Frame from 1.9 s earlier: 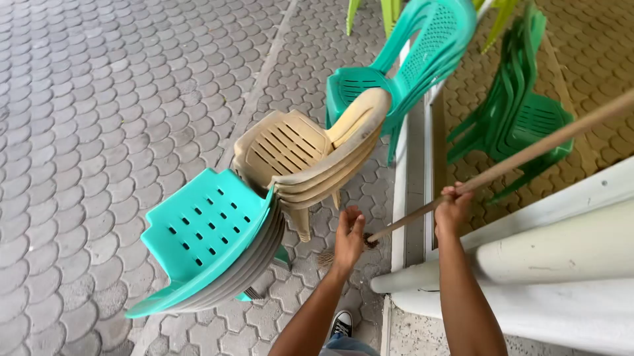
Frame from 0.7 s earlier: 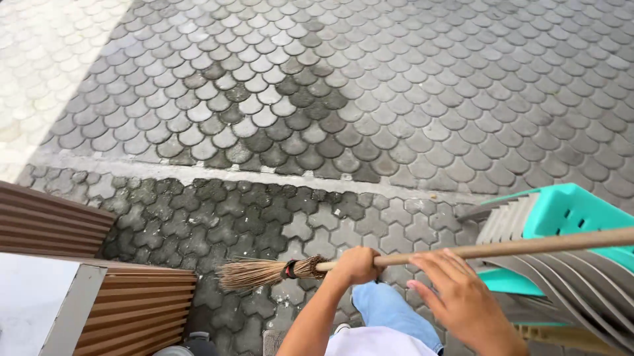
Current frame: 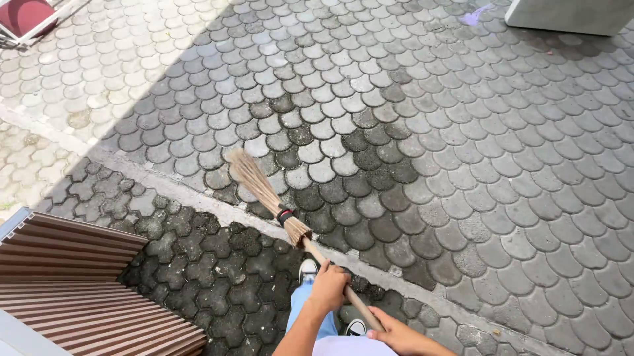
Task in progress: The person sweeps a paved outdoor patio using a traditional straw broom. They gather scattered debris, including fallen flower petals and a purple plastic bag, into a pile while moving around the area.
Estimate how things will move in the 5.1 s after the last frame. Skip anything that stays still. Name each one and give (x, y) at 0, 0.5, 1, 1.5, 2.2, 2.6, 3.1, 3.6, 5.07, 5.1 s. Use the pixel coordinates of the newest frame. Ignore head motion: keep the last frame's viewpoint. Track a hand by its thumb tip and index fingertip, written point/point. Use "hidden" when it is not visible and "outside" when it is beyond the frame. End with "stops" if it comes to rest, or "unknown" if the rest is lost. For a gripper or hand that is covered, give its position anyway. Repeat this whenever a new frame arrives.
straw broom with wooden handle: (317, 255) (304, 142) (259, 69) (219, 29) (256, 19) (267, 4) outside outside outside outside
left hand: (342, 289)/(345, 286) (297, 145)/(299, 150) (272, 83)/(272, 85) (223, 35)/(226, 40) (258, 27)/(259, 28) (267, 6)/(269, 11) outside outside/(266, 11) outside outside
right hand: (369, 334)/(369, 309) (317, 163)/(312, 164) (266, 72)/(264, 76) (226, 27)/(230, 34) (257, 23)/(256, 25) (265, 9)/(268, 17) outside outside outside outside

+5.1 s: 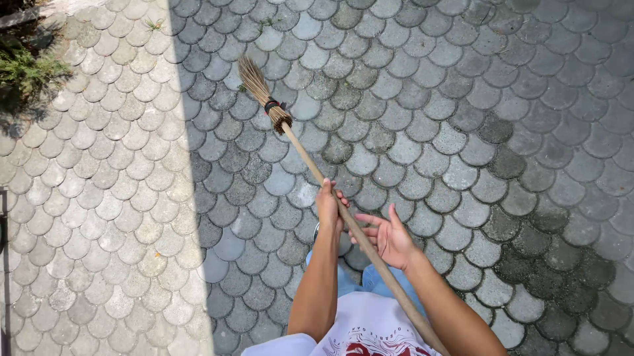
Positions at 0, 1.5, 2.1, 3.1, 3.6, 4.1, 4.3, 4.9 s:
straw broom with wooden handle: (321, 179) (401, 180) (352, 154) (297, 142) (397, 117) (301, 91) (340, 96) (373, 67)
left hand: (324, 180)/(334, 183) (413, 198)/(407, 194) (360, 163)/(354, 160) (301, 148)/(294, 149) (403, 141)/(399, 142) (311, 98)/(304, 103) (352, 107)/(341, 111) (387, 88)/(376, 88)
right hand: (396, 203)/(357, 217) (427, 214)/(422, 205) (374, 181)/(367, 170) (313, 157)/(313, 153) (401, 141)/(404, 141) (318, 110)/(318, 106) (357, 114)/(357, 112) (393, 99)/(389, 95)

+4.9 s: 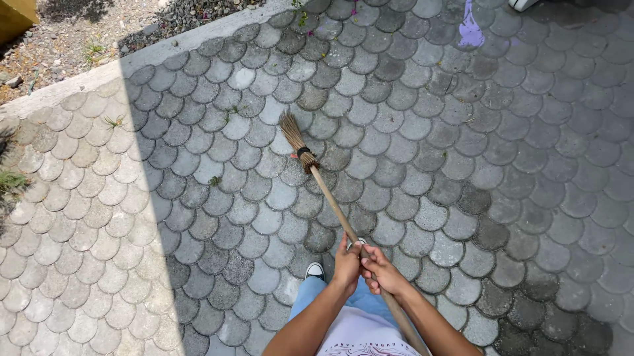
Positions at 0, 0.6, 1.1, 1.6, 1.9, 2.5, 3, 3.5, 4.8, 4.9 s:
straw broom with wooden handle: (342, 218) (380, 257) (397, 270) (420, 263) (300, 251) (315, 205) (248, 171) (374, 144) (286, 85) (268, 77)
left hand: (359, 245)/(348, 233) (387, 278)/(375, 262) (406, 289)/(392, 277) (433, 283)/(413, 267) (312, 267)/(302, 260) (330, 226)/(322, 220) (258, 181)/(258, 177) (384, 166)/(375, 159) (287, 106)/(290, 106) (271, 98)/(275, 94)
right hand: (366, 261)/(362, 248) (388, 298)/(390, 286) (414, 310)/(413, 299) (443, 305)/(440, 291) (322, 276)/(321, 263) (332, 238)/(336, 231) (272, 179)/(271, 171) (387, 180)/(388, 177) (287, 116)/(290, 112) (273, 109)/(277, 106)

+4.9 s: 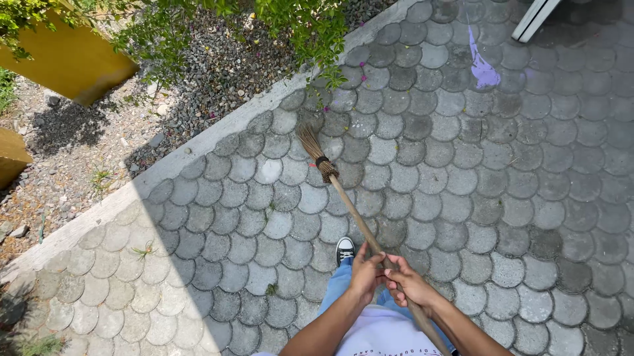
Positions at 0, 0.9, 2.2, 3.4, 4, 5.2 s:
straw broom with wooden handle: (363, 227) (362, 231) (510, 267) (397, 188) (324, 172) (284, 157)
left hand: (381, 257)/(371, 239) (379, 255)/(372, 242) (526, 300)/(525, 300) (405, 204)/(406, 203) (334, 184)/(336, 183) (294, 167)/(297, 172)
right hand: (389, 271)/(384, 259) (385, 269)/(382, 256) (523, 314)/(518, 299) (412, 231)/(416, 218) (346, 201)/(340, 185) (309, 187)/(298, 167)

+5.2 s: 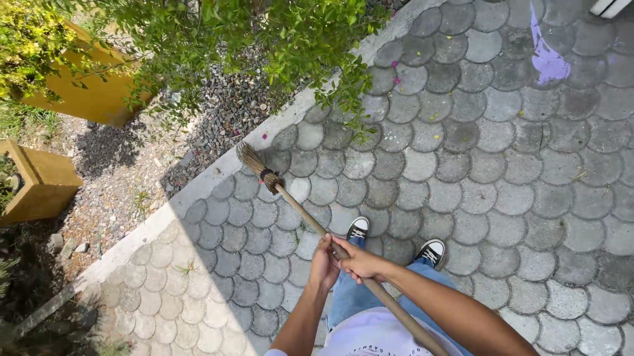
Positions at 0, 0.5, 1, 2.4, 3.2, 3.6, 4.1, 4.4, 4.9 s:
straw broom with wooden handle: (316, 225) (378, 216) (389, 208) (501, 145) (531, 125) (487, 117) outside (591, 145) (620, 182)
left hand: (327, 235)/(331, 241) (392, 235)/(392, 233) (402, 222)/(405, 226) (502, 173)/(488, 168) (536, 156)/(530, 149) (486, 129)/(473, 129) outside/(627, 154) (595, 169)/(592, 170) (617, 211)/(601, 198)
right hand: (345, 266)/(332, 237) (394, 260)/(397, 241) (408, 253)/(407, 228) (501, 203)/(510, 176) (534, 180)/(542, 157) (507, 145)/(508, 130) outside (607, 192)/(605, 178) (631, 240)/(626, 218)

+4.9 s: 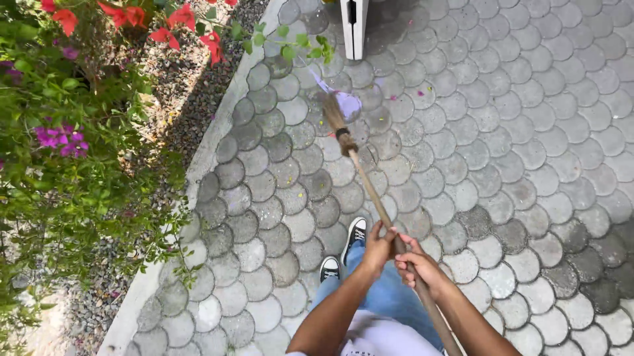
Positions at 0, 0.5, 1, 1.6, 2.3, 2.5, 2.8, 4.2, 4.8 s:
straw broom with wooden handle: (381, 211) (358, 265) (442, 266) (417, 263) (416, 285) (464, 267) (424, 261) (400, 215) (395, 192)
left hand: (393, 231)/(386, 221) (374, 279)/(368, 276) (458, 287)/(442, 274) (427, 268)/(421, 265) (437, 299)/(439, 296) (486, 288)/(482, 281) (448, 284)/(426, 268) (417, 229)/(417, 230) (410, 205)/(400, 201)
right hand: (401, 257)/(397, 236) (388, 305)/(385, 284) (479, 321)/(462, 286) (449, 299)/(443, 279) (458, 324)/(443, 301) (503, 318)/(488, 290) (466, 319)/(449, 281) (431, 248)/(420, 236) (427, 225)/(412, 204)

